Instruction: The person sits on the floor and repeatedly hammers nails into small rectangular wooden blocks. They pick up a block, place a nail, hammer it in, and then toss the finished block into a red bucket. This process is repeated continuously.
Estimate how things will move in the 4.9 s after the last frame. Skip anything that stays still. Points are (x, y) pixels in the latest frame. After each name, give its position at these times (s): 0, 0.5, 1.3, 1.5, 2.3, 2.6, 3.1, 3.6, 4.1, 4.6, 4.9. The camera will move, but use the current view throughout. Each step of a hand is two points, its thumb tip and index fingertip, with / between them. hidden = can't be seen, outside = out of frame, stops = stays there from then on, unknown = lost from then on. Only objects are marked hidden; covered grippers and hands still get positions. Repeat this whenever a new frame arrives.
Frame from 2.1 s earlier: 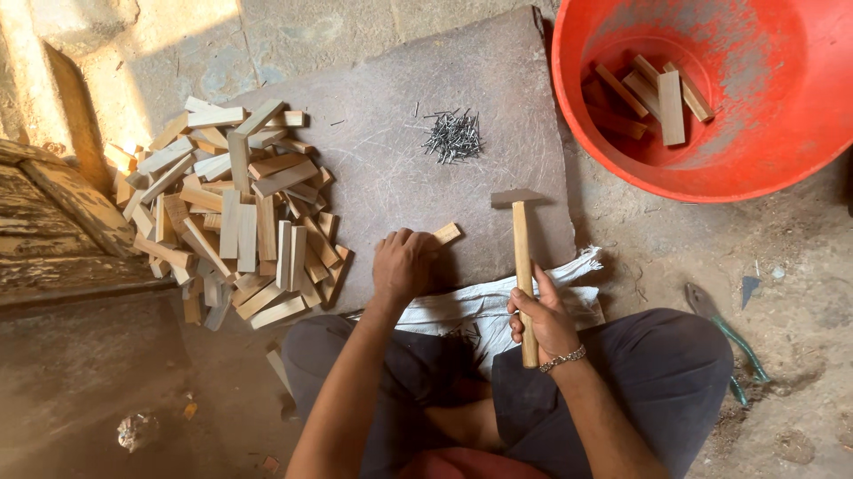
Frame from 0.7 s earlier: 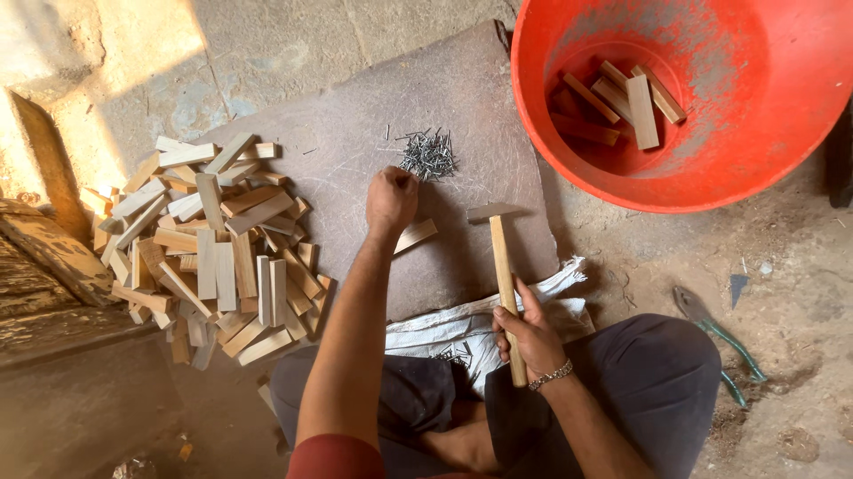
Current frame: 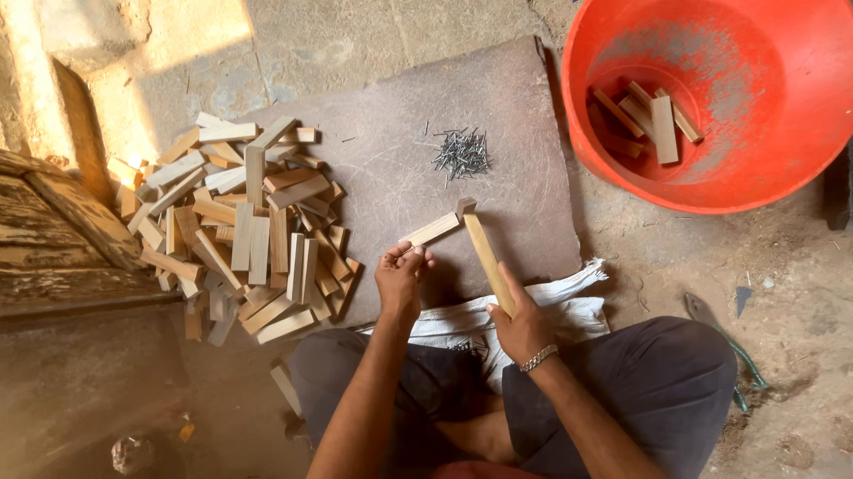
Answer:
wooden-handled hammer: (486, 259) (517, 274) (512, 267) (499, 261) (485, 250) (493, 239) (522, 249) (518, 268) (520, 255) (519, 252) (497, 255)
left hand: (417, 245)/(410, 241) (440, 215)/(441, 208) (447, 210)/(448, 205) (448, 213)/(441, 193) (446, 222)/(423, 184) (444, 216)/(425, 181) (438, 214)/(435, 201) (420, 234)/(407, 236) (435, 208)/(424, 201) (434, 180)/(427, 182) (421, 221)/(420, 214)
right hand: (488, 305)/(505, 260) (518, 312)/(517, 285) (516, 304)/(503, 292) (499, 304)/(510, 281) (491, 293)/(508, 260) (498, 289)/(515, 253) (525, 304)/(535, 284) (519, 300)/(539, 278) (515, 297)/(520, 282) (514, 298)/(519, 282) (501, 303)/(519, 274)

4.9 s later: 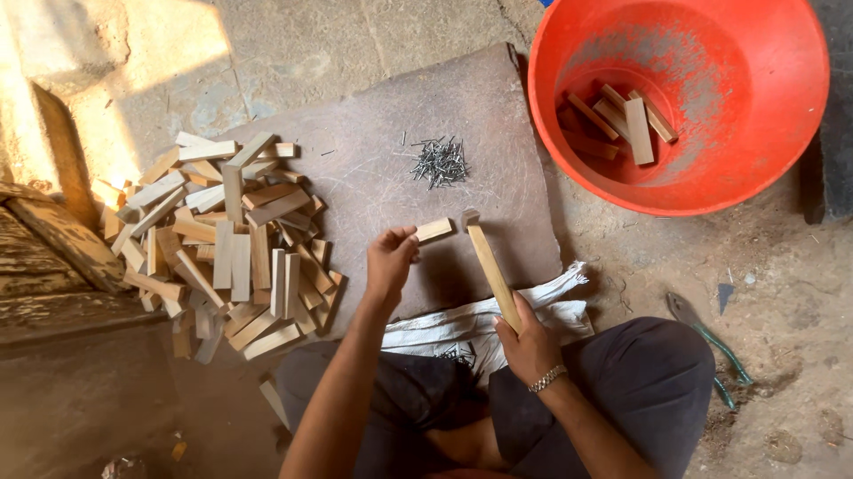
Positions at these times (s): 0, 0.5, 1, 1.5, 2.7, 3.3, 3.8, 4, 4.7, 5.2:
wooden-handled hammer: (490, 273) (503, 288) (503, 284) (503, 283) (485, 273) (501, 279) (500, 285) (500, 282) (500, 279) (502, 271)
small wooden block: (428, 233) (428, 233) (413, 243) (417, 240) (418, 239) (446, 195) (647, 102) (647, 102) (647, 102) hidden
small wooden block: (279, 206) (279, 206) (279, 206) (279, 206) (279, 206) (279, 206) (279, 206) (279, 212) (405, 246) (418, 247)
left hand: (415, 241)/(415, 234) (438, 245)/(437, 241) (430, 227)/(429, 219) (434, 226)/(434, 222) (430, 230)/(408, 200) (452, 211)/(441, 198) (416, 202)/(414, 187) (299, 227)/(293, 210) (397, 250)/(400, 243) (426, 198)/(413, 200)
right hand: (495, 320)/(512, 290) (506, 336)/(514, 315) (506, 332)/(507, 314) (506, 332)/(510, 313) (488, 316)/(499, 289) (505, 312)/(492, 302) stops

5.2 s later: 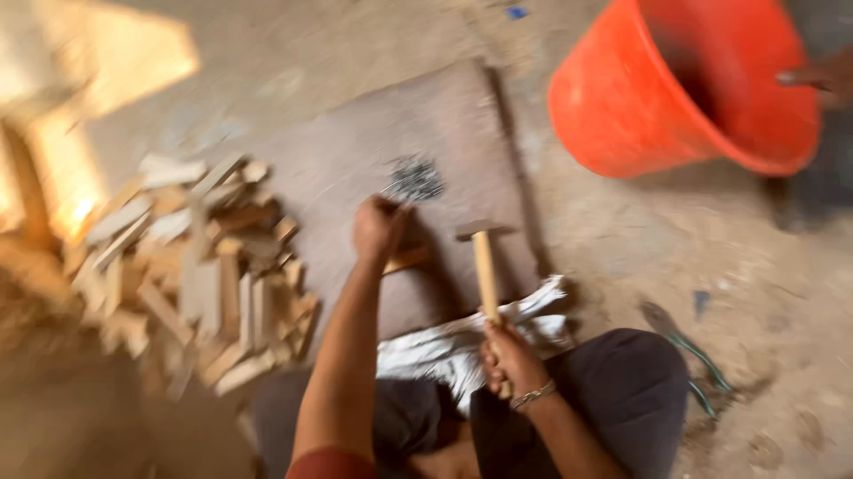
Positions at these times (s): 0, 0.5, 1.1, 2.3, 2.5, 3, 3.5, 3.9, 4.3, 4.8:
wooden-handled hammer: (486, 282) (492, 287) (472, 297) (477, 289) (469, 293) (449, 279) (470, 293) (500, 291) (497, 290) (491, 288)
small wooden block: (405, 259) (405, 259) (405, 259) (391, 258) (391, 261) (389, 258) (395, 258) (410, 276) (399, 281) (404, 255)
left hand: (406, 211)/(393, 213) (402, 217)/(397, 222) (397, 271)/(399, 261) (414, 245)/(416, 240) (417, 248)/(415, 238) (419, 249)/(386, 220) (411, 256)/(394, 223) (408, 245)/(404, 238) (393, 289)/(387, 262) (406, 218)/(398, 221)
right hand: (489, 326)/(480, 314) (488, 332)/(489, 329) (472, 339)/(477, 320) (477, 337)/(480, 319) (472, 335)/(481, 311) (461, 330)/(480, 295) (475, 342)/(489, 310) (495, 340)/(500, 323) (493, 339)/(496, 323) (490, 338)/(490, 324)

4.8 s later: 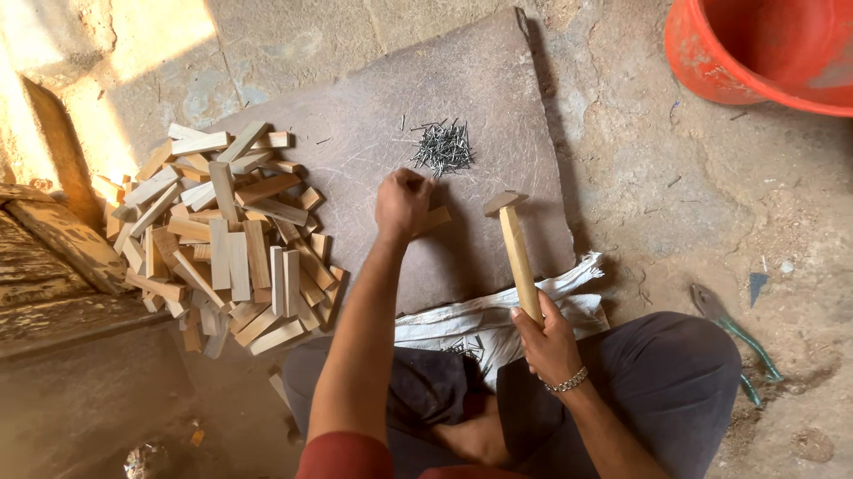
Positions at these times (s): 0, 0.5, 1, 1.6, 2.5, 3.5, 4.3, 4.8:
wooden-handled hammer: (518, 258) (519, 258) (491, 271) (518, 273) (486, 236) (504, 259) (511, 250) (515, 244)
small wooden block: (429, 221) (429, 221) (429, 221) (426, 208) (421, 214) hidden outside hidden
left hand: (431, 180)/(422, 183) (436, 177)/(431, 178) (416, 240)/(417, 229) (444, 195)/(443, 190) (451, 198)/(422, 166) (428, 223)/(417, 195) outside (390, 218)/(381, 204)
right hand: (514, 310)/(515, 296) (515, 308)/(525, 289) (501, 320)/(517, 287) (519, 326)/(526, 302) (494, 294)/(513, 255) (506, 309)/(506, 296) (512, 291)/(492, 277) (520, 292)/(513, 303)

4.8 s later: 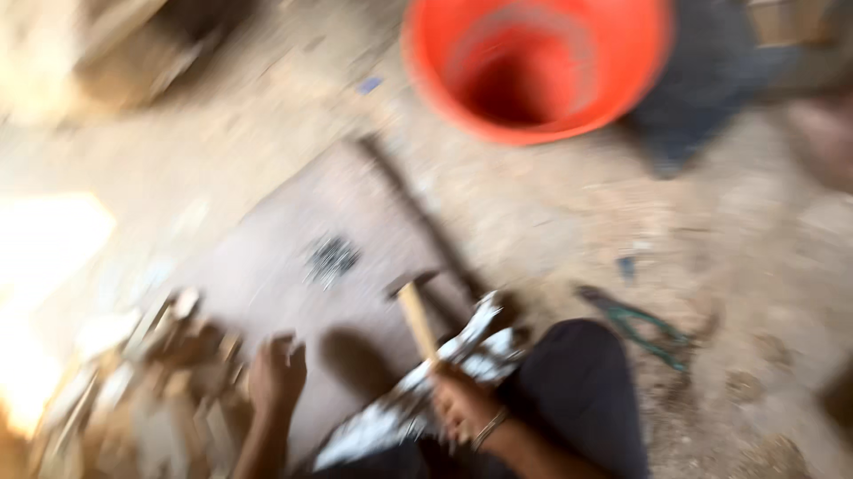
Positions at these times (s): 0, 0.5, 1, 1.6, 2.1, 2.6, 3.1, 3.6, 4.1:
wooden-handled hammer: (420, 326) (435, 332) (426, 333) (425, 342) (425, 339) (424, 336) (424, 338) (401, 336) (420, 356)
small wooden block: hidden (231, 334) (214, 327) (334, 350) (329, 333) stops
left hand: (304, 340)/(294, 330) (266, 347)/(254, 322) (246, 320)/(244, 306) (320, 370)/(311, 356) (305, 349)/(304, 357) (339, 259)/(333, 247) (326, 260)/(324, 260) (323, 303)/(319, 291) (328, 290)/(327, 284)
right hand: (436, 368)/(437, 381) (445, 371)/(433, 364) (437, 368)/(427, 360) (433, 378)/(423, 371) (432, 376)/(423, 367) (432, 375)/(423, 367) (432, 375)/(422, 366) (413, 381)/(424, 353) (430, 401)/(432, 387)

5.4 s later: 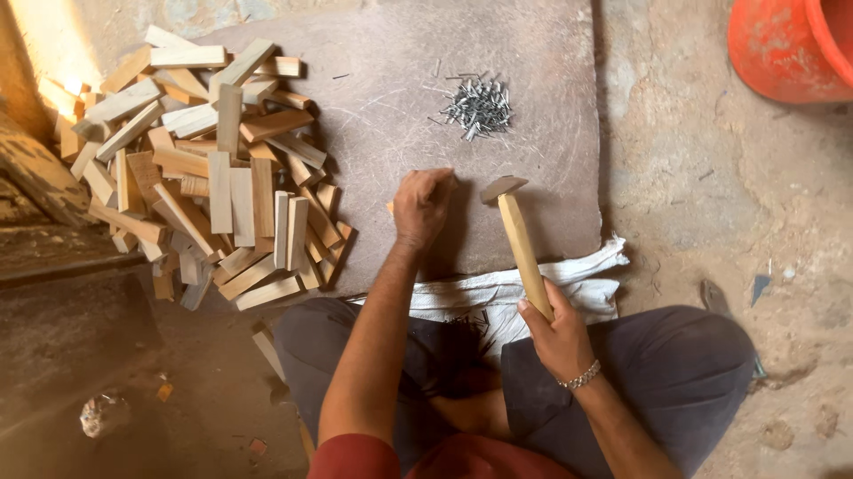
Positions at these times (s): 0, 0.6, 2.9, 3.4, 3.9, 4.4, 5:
wooden-handled hammer: (522, 249) (504, 212) hidden (551, 222) (519, 245) (537, 247) (532, 239)
small wooden block: (420, 197) (406, 197) (483, 238) (483, 238) (483, 238) (486, 191) (477, 176)
left hand: (449, 177)/(448, 169) (448, 182)/(426, 142) (438, 135)/(434, 128) (418, 190)/(424, 189) (443, 232)/(446, 232) (464, 163)/(461, 156) (468, 164)/(468, 160)
right hand: (520, 300)/(527, 273) (509, 274)/(526, 238) unknown

